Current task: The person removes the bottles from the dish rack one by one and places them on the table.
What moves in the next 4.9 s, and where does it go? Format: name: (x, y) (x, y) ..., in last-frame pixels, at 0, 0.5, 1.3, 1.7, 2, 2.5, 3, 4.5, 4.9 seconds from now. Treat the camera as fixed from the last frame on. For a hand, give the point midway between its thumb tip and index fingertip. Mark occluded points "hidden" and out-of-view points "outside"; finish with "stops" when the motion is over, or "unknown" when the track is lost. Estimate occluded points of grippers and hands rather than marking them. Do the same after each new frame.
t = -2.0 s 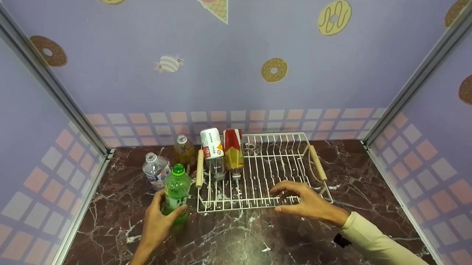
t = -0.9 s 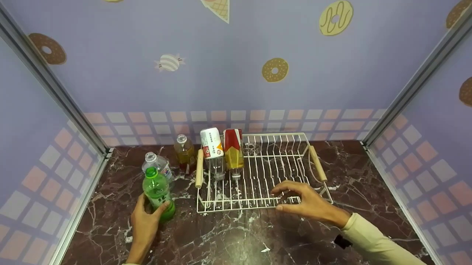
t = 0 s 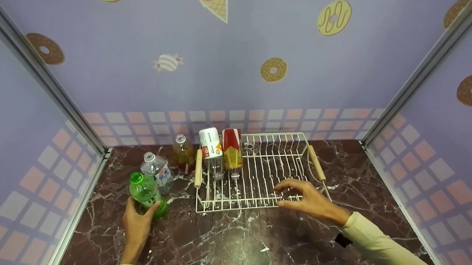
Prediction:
left hand: (147, 194) (145, 191) (140, 176) (159, 175) (164, 175) (170, 177) (193, 185) (201, 189) (202, 188)
right hand: (274, 193) (275, 193) (277, 193) (277, 193) (278, 193) (277, 192) (278, 190) (272, 182) (267, 175)

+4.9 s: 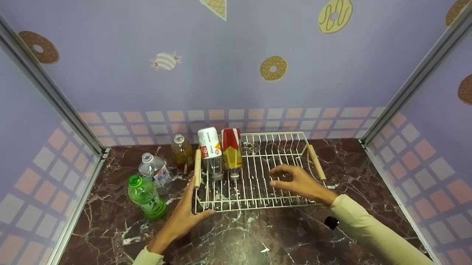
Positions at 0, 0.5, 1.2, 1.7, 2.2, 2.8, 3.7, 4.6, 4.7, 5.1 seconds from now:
bottle with red and yellow label: (232, 152) (232, 152) (232, 152) (232, 152) (232, 152) (231, 152) (238, 151) (258, 156) (260, 156) (264, 160)
right hand: (267, 176) (260, 167) (253, 161) (246, 158) (238, 155) (233, 157) (239, 155) (260, 159) (262, 160) (267, 163)

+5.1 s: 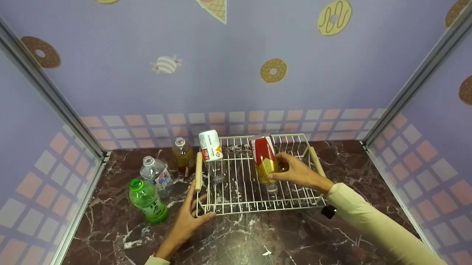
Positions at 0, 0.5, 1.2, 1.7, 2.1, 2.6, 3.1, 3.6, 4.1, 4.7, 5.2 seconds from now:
bottle with red and yellow label: (265, 162) (273, 163) (273, 166) (271, 169) (272, 172) (272, 176) (271, 178) (269, 181) (267, 185) (263, 195) (258, 204)
left hand: (202, 192) (202, 192) (201, 192) (201, 192) (202, 192) (202, 189) (204, 189) (204, 190) (211, 190) (223, 194) (233, 201)
right hand: (268, 165) (275, 165) (279, 166) (281, 167) (282, 169) (282, 172) (281, 173) (279, 176) (277, 179) (273, 187) (269, 195)

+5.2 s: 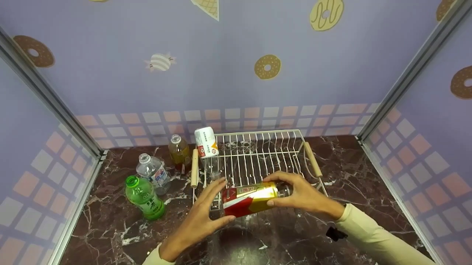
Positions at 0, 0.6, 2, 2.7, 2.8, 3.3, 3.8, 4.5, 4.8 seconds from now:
bottle with red and yellow label: (253, 199) (250, 206) (249, 214) (245, 219) (243, 220) (243, 226) (249, 227) (254, 225) (255, 226)
left hand: (228, 196) (240, 204) (245, 218) (241, 222) (240, 222) (241, 224) (249, 225) (257, 222) (256, 223)
right hand: (263, 190) (257, 199) (257, 204) (270, 188) (270, 187) (269, 186) (270, 185) stops

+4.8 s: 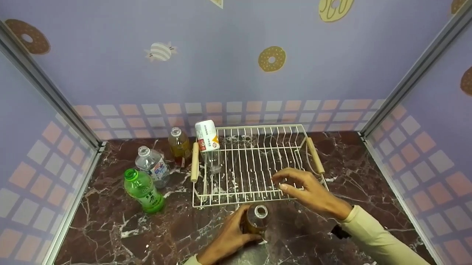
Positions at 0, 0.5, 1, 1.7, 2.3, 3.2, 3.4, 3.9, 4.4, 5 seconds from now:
left hand: (257, 218) (255, 218) (232, 218) (201, 207) (196, 198) (201, 187) (201, 185) stops
right hand: (274, 179) (275, 179) (277, 178) (277, 175) (279, 173) (278, 172) (278, 172) (272, 164) (266, 155) (259, 151)

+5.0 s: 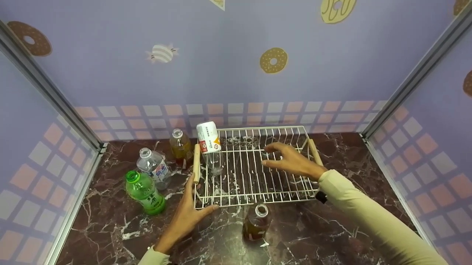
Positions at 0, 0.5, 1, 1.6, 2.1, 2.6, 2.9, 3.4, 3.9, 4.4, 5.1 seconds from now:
clear bottle with white label: (210, 147) (210, 147) (210, 147) (210, 147) (210, 147) (210, 147) (210, 148) (213, 146) (220, 147) (230, 153) (243, 165)
right hand: (261, 153) (250, 152) (242, 151) (230, 149) (221, 149) (214, 149) (210, 151) (213, 152) (222, 155) (233, 160) (249, 170)

